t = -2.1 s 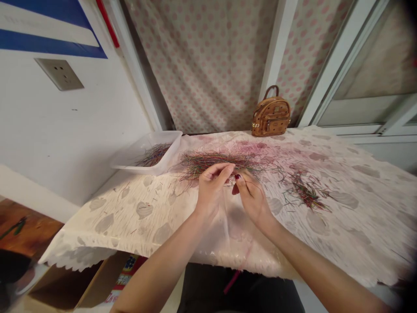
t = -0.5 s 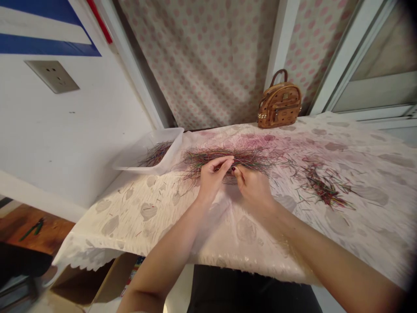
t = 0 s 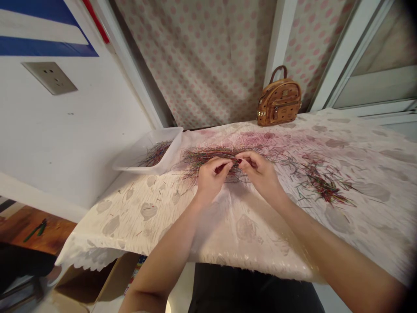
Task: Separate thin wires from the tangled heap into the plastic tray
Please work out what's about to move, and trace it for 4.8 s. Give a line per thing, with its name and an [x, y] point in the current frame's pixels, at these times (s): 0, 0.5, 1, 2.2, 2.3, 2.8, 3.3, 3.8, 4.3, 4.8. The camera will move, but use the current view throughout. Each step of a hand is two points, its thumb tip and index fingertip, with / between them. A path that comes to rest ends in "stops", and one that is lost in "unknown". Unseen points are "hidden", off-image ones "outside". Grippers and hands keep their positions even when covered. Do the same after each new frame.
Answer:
thin pink wire: [233, 191] [243, 219] [237, 203] [223, 178] [224, 178] [228, 179] [225, 178] [220, 177] [223, 182] [227, 188]
thin white wire: hidden hidden hidden hidden hidden [241, 161] [238, 161] [233, 160] [213, 178] [228, 160]
left hand: [232, 164]/[236, 164] [237, 168]/[240, 171] [229, 162]/[230, 164] [226, 166]/[228, 168] [225, 166]/[226, 169] [229, 169]/[232, 172] [227, 168]/[230, 171] [222, 156]/[223, 159] [211, 150]/[213, 153] [223, 157]/[225, 162]
right hand: [241, 162]/[237, 161] [241, 162]/[244, 166] [228, 180]/[232, 189] [250, 159]/[247, 160] [252, 158]/[248, 159] [245, 162]/[242, 164] unknown

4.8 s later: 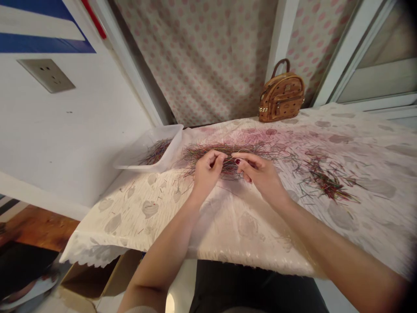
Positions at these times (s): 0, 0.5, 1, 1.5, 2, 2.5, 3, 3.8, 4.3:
thin pink wire: [229, 185] [232, 191] [230, 190] [233, 195] [230, 193] [224, 194] [217, 201] stops
thin white wire: [229, 156] [243, 165] [240, 165] [236, 164] [237, 163] [234, 167] [235, 165] stops
left hand: [224, 154]/[226, 159] [236, 167]/[237, 172] [227, 167]/[229, 171] [234, 163]/[236, 170] [232, 162]/[236, 167] [231, 168]/[230, 176] [229, 167]/[233, 170] [234, 165]/[234, 168] [236, 168]/[236, 171]
right hand: [239, 161]/[233, 158] [253, 151]/[250, 158] [256, 150]/[252, 153] [241, 163]/[238, 166] [245, 161]/[242, 164] [240, 166]/[235, 170] [243, 164]/[240, 166] [242, 164]/[239, 166] [240, 165]/[242, 168]

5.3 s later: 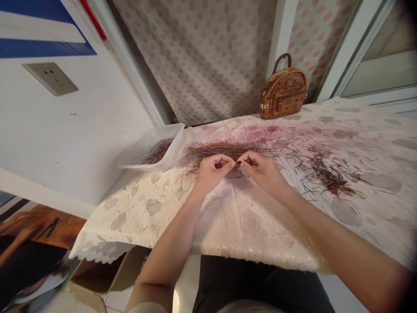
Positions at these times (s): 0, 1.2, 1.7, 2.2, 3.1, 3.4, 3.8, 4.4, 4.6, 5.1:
right hand: [241, 163]/[241, 167] [238, 164]/[241, 168] [241, 164]/[233, 160] [241, 165]/[237, 163] [238, 166]/[239, 164] [239, 166]/[240, 165] [239, 167]/[241, 167] [240, 166]/[240, 165] [239, 166]/[240, 167] [239, 165]/[241, 160]

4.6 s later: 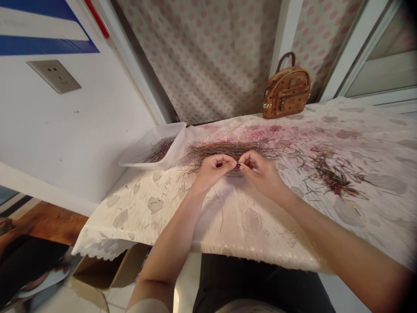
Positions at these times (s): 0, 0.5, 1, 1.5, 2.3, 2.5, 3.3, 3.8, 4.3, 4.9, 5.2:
thin pink wire: [218, 198] [222, 198] [222, 198] [225, 199] [223, 171] [215, 172] [157, 150] hidden hidden hidden hidden
thin white wire: [238, 163] [238, 161] [238, 163] [237, 163] [240, 155] [235, 159] [160, 148] hidden hidden hidden hidden
left hand: [238, 163]/[237, 166] [237, 160]/[235, 162] [239, 162]/[237, 165] [237, 160]/[236, 164] [213, 171]/[211, 179] [203, 178]/[203, 185] [151, 140]/[148, 144] [235, 162]/[237, 153] [232, 153]/[233, 155] [247, 159]/[249, 162] [249, 162]/[249, 167]
right hand: [241, 166]/[242, 166] [242, 164]/[244, 159] [241, 164]/[242, 165] [239, 165]/[239, 160] [264, 142]/[266, 151] [262, 143]/[265, 152] [256, 147]/[252, 155] [279, 136]/[277, 144] [268, 145]/[263, 150] [252, 151]/[248, 155] [256, 148]/[251, 151]

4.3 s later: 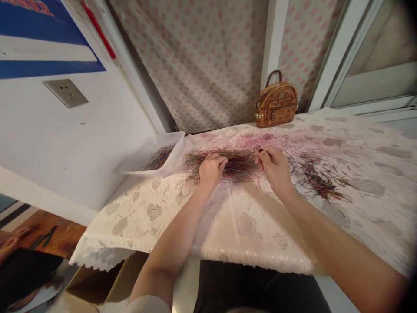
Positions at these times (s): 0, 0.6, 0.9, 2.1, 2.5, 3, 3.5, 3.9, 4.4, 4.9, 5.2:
thin yellow wire: hidden [241, 164] [244, 167] [231, 197] [230, 197] [231, 195] [229, 188] [234, 173] [223, 174] [235, 190] [232, 190]
left hand: [228, 160]/[229, 162] [241, 166]/[243, 169] [243, 168]/[243, 174] [234, 161]/[238, 162] [235, 164]/[235, 167] [234, 162]/[234, 166] [229, 157]/[228, 161] [229, 157]/[227, 158] [186, 147]/[186, 150] [252, 183]/[258, 181] [249, 178]/[254, 179]
right hand: [259, 153]/[255, 157] [245, 159]/[242, 162] [248, 156]/[244, 159] [235, 165]/[235, 170] [231, 169]/[233, 175] [234, 167]/[235, 172] [229, 175]/[227, 172] [230, 172]/[228, 176] [230, 176]/[229, 181] [238, 168]/[239, 169] [238, 170]/[244, 171]

